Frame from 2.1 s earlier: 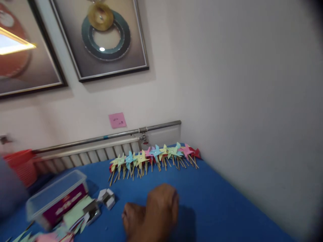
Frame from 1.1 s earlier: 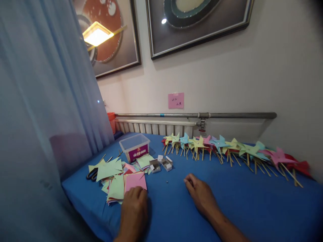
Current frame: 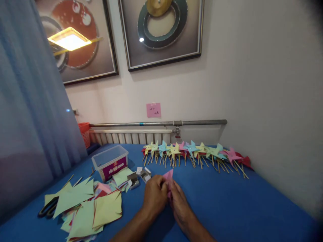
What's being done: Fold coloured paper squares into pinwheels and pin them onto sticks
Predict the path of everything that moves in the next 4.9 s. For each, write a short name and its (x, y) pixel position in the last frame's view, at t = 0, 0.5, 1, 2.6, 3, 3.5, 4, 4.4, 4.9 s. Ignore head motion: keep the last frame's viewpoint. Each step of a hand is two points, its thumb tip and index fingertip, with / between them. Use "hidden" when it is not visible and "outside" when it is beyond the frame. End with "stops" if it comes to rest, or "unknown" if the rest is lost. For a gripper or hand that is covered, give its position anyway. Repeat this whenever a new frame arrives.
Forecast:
pink paper square (pinwheel): (169, 180) (170, 189) (162, 195) (168, 187) (164, 186) (163, 187) (160, 185) (156, 182) (160, 185)
left hand: (165, 181)/(168, 189) (160, 181)/(159, 187) (154, 179)/(152, 182) (161, 185)/(165, 188) (164, 184)/(159, 188) (163, 181)/(157, 188) (161, 180)/(157, 186) (158, 178)/(153, 182) (163, 181)/(158, 187)
right hand: (168, 178)/(161, 180) (176, 172)/(165, 177) (164, 182)/(162, 181) unknown

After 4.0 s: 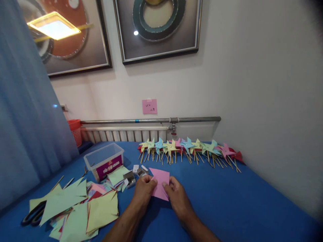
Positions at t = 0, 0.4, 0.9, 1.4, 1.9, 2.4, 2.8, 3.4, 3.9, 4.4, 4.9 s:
right hand: (161, 181)/(160, 178) (162, 187)/(156, 181) (159, 181)/(162, 186) (161, 182)/(164, 184) (162, 186)/(162, 171) (163, 184)/(165, 169) (163, 183)/(164, 170) (166, 177)/(165, 174) (167, 179)/(164, 181) (164, 180)/(159, 183) (165, 180)/(164, 178)

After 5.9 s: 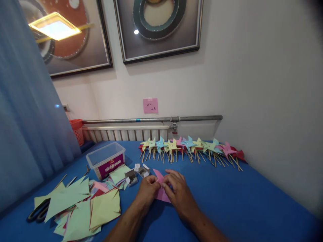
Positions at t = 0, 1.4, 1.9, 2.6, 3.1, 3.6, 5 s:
pink paper square (pinwheel): (161, 186) (163, 184) (171, 178) (170, 183) (168, 184) (169, 184) (170, 177)
left hand: (163, 184)/(158, 185) (164, 178)/(160, 183) (162, 189)/(170, 184) (163, 188)/(169, 187) (162, 194)/(170, 193) (162, 187)/(166, 186) (146, 180)/(146, 183)

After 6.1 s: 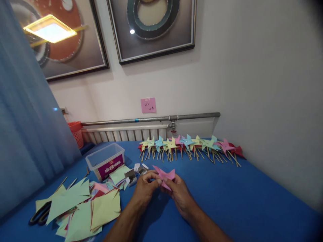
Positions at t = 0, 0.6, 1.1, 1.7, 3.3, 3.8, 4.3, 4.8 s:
pink paper square (pinwheel): (164, 177) (162, 180) (162, 180) (163, 181) hidden (172, 172) stops
right hand: (162, 176)/(161, 174) (160, 178)/(161, 180) (160, 178)/(161, 180) (159, 178)/(162, 183) unknown

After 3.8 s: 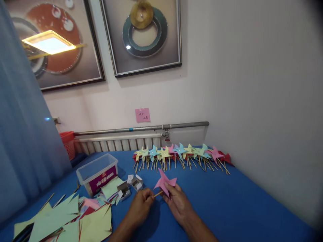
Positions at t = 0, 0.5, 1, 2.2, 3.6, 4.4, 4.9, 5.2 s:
pink paper square (pinwheel): (165, 183) (164, 184) (164, 185) (164, 183) (173, 152) stops
wooden stick: (157, 194) (155, 194) (155, 194) (157, 193) (175, 164) stops
left hand: (154, 196)/(153, 202) (154, 193)/(152, 200) (153, 193)/(152, 200) (152, 197)/(153, 202) (171, 170)/(174, 175) (156, 196)/(159, 200) stops
right hand: (164, 182)/(165, 182) (162, 184)/(164, 184) (161, 184)/(164, 184) (163, 181)/(165, 181) (177, 175)/(174, 183) (161, 186)/(162, 195) (159, 187)/(160, 196) (159, 187)/(160, 196)

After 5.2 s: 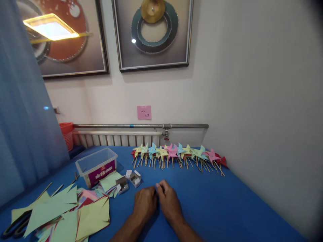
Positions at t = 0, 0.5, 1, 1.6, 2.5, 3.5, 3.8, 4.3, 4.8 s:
yellow paper square: (93, 217) (93, 217) (93, 217) (95, 214) (86, 203) (156, 180) (155, 189) stops
left hand: (155, 190)/(156, 196) (154, 189)/(156, 194) (155, 191)/(156, 193) (86, 230)/(93, 227) (81, 208)/(81, 212) (158, 192)/(160, 196) (149, 180)/(147, 179) (153, 180)/(149, 183) (154, 181)/(150, 183)
right hand: (157, 183)/(157, 191) (156, 183)/(157, 191) (156, 183)/(156, 191) (155, 183)/(158, 193) (155, 184)/(157, 192) (162, 180)/(156, 183) (159, 182)/(153, 182) stops

